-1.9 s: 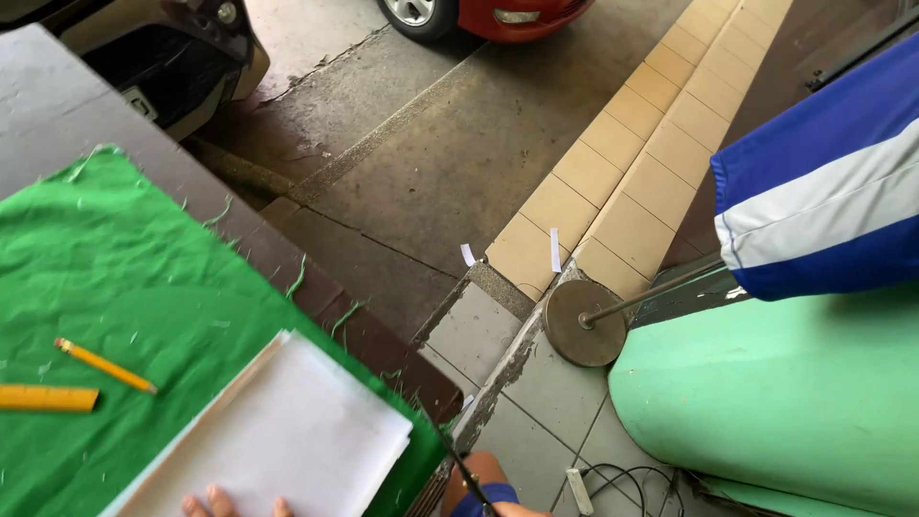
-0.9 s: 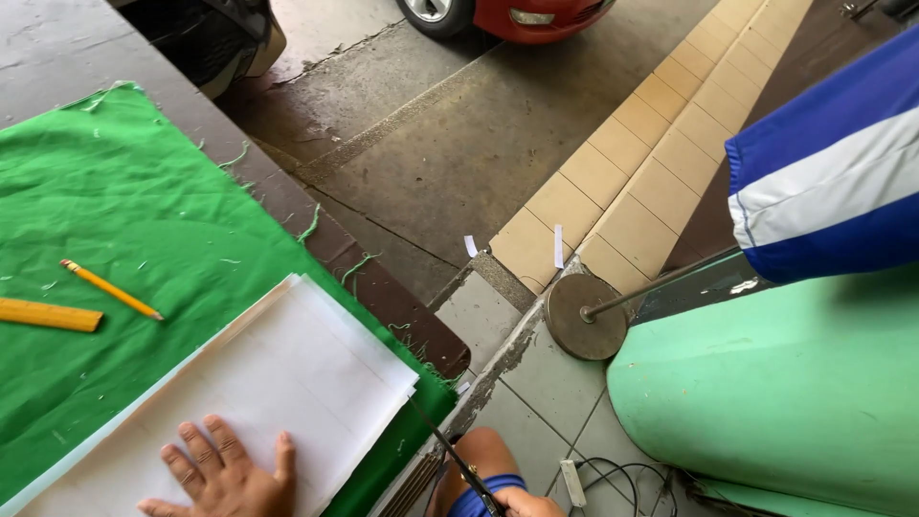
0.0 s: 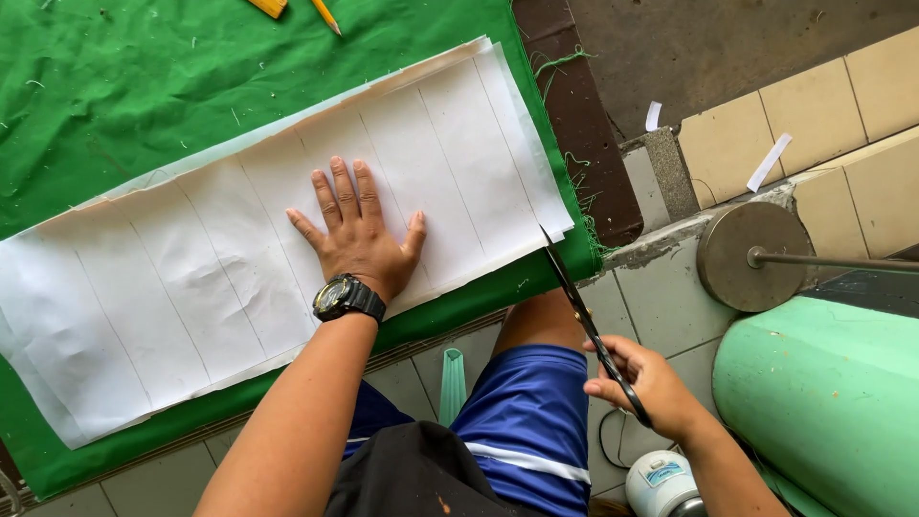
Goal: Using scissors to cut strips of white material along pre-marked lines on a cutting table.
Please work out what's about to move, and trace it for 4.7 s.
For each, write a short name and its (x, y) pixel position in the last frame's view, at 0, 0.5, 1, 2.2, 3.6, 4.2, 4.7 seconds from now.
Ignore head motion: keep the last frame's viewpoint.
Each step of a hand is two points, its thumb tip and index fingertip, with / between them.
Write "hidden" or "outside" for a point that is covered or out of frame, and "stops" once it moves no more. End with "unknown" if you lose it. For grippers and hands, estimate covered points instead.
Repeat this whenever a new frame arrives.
black scissors: (589, 325) (578, 300) (576, 302) (554, 251) (532, 192) (518, 165) (513, 147)
right hand: (583, 386)/(580, 349) (573, 362)/(574, 334) (571, 368)/(574, 342) (542, 306)/(553, 292) (513, 238)/(530, 230) (508, 214)/(523, 209) (502, 199)/(516, 193)

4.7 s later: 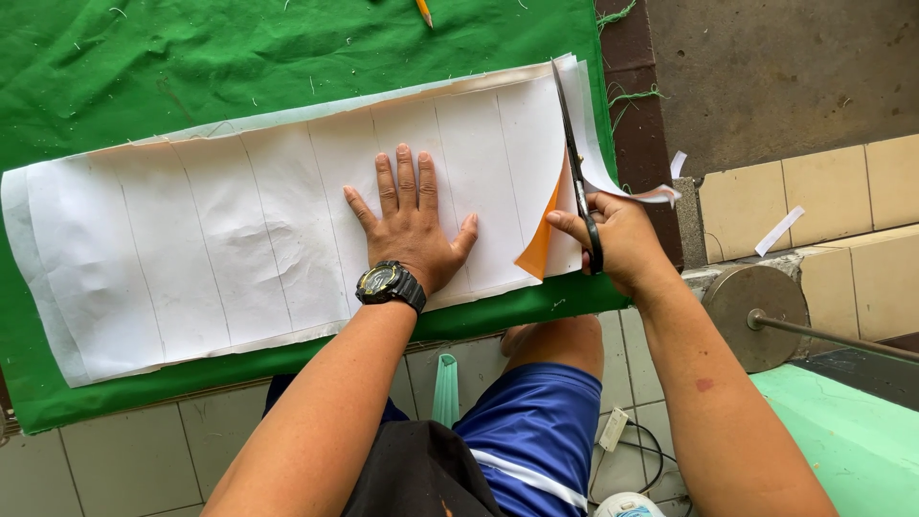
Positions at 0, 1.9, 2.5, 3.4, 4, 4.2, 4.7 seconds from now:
black scissors: (576, 169) hidden (628, 369) (554, 346) (549, 343) (548, 341) (540, 315)
narrow white and orange fabric offcut: (592, 146) outside outside stops
left hand: (471, 218)/(424, 157) outside (318, 194)/(285, 144) (444, 231)/(423, 181) stops

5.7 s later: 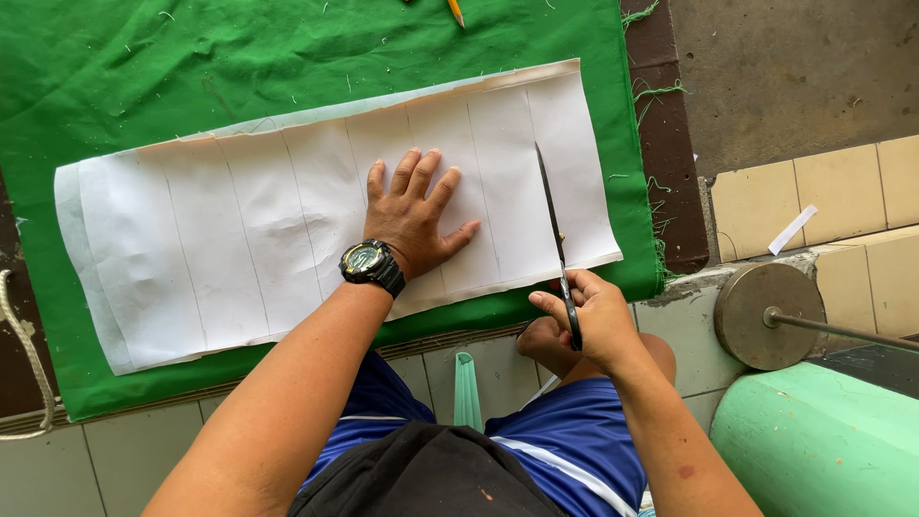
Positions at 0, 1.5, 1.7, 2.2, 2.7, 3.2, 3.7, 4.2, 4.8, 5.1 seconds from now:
black scissors: (560, 250) (546, 168) (543, 169) (582, 328) (549, 376) (522, 349) (509, 312) (505, 285) (498, 257) (491, 232)
right hand: (537, 297)/(549, 287) (522, 208)/(537, 208) (520, 215)/(535, 211) (560, 396)/(573, 368) (530, 437)/(541, 410) (501, 406)/(516, 385) (486, 370)/(501, 356) (480, 337)/(496, 327) (466, 305)/(484, 297) (465, 280)/(486, 274)

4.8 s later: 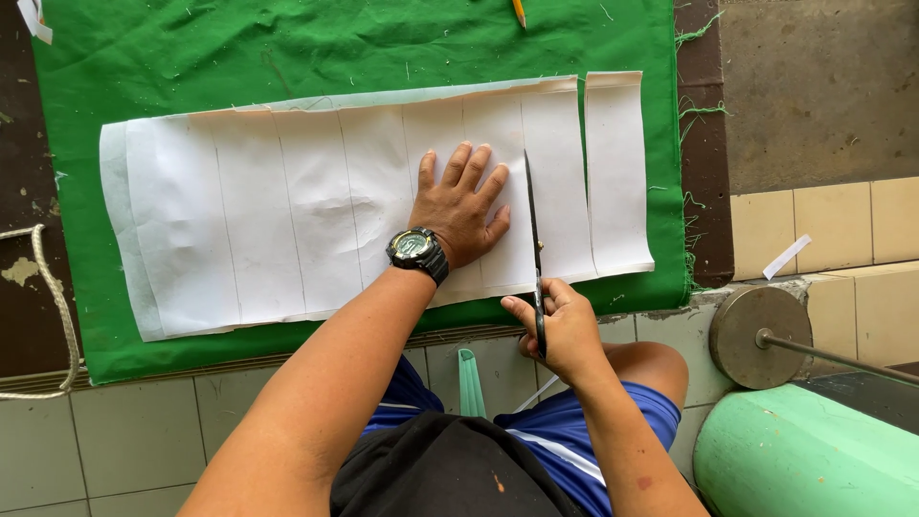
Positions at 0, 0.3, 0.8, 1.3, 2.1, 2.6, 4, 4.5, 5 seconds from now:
black scissors: (537, 256) (534, 231) (533, 216) (530, 192) (568, 250) (557, 399) (491, 332) (489, 311) (485, 285)
left hand: (502, 211)/(501, 171) (504, 210)/(502, 171) (501, 209)/(499, 167) (500, 207)/(497, 165) (499, 210)/(495, 171) (428, 214)/(413, 174) stops
right hand: (504, 300)/(518, 293) (506, 275)/(522, 271) (505, 259)/(520, 259) (501, 235)/(517, 236) (534, 310)/(550, 297) (539, 463)/(548, 443) (463, 384)/(480, 372) (461, 364)/(478, 350) (455, 331)/(475, 322)

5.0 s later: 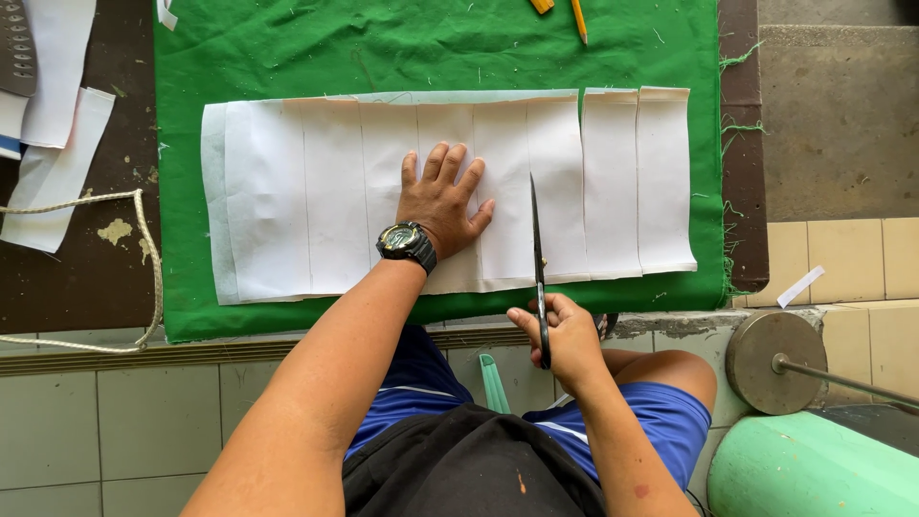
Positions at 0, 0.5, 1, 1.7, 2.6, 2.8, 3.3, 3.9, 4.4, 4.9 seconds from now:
black scissors: (540, 271) (537, 243) (533, 214) (533, 203) (548, 169) (586, 203) (673, 376) (558, 384) (499, 362) (487, 347)
left hand: (487, 205)/(478, 165) (488, 204)/(478, 165) (488, 204)/(478, 165) (487, 204)/(478, 166) (488, 203)/(479, 165) (487, 204)/(478, 163) (565, 270)/(553, 199) (435, 218)/(416, 166) (485, 243)/(476, 184) (481, 236)/(475, 184)
right hand: (511, 312)/(527, 307) (503, 282)/(518, 280) (503, 252)/(518, 256) (503, 241)/(520, 247) (520, 212)/(534, 216) (559, 246)/(567, 247) (652, 418)/(638, 403) (536, 444)/(546, 428) (478, 421)/(489, 406) (458, 397)/(473, 382)

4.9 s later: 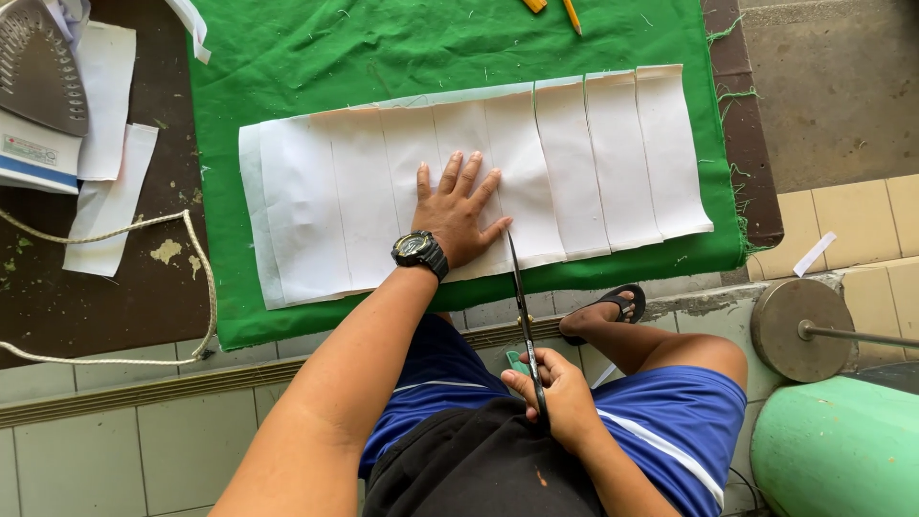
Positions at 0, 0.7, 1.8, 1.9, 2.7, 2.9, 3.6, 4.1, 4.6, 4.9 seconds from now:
black scissors: (526, 325) (521, 300) (511, 250) (509, 243) (503, 211) (503, 210) (498, 185) (494, 173) (496, 168) (498, 163)
left hand: (508, 221)/(496, 174) (496, 209)/(497, 175) (490, 206)/(488, 169) (490, 205)/(487, 168) (481, 197)/(481, 164) (480, 196)/(480, 164) (468, 195)/(475, 163) (465, 199)/(473, 163) (462, 206)/(469, 166) (461, 198)/(470, 162)
right hand: (505, 374)/(516, 361) (499, 347)/(514, 337) (487, 289)/(503, 288) (484, 281)/(501, 280) (476, 247)/(494, 250) (477, 247)/(494, 252) (472, 219)/(489, 223) (468, 207)/(487, 212) stops

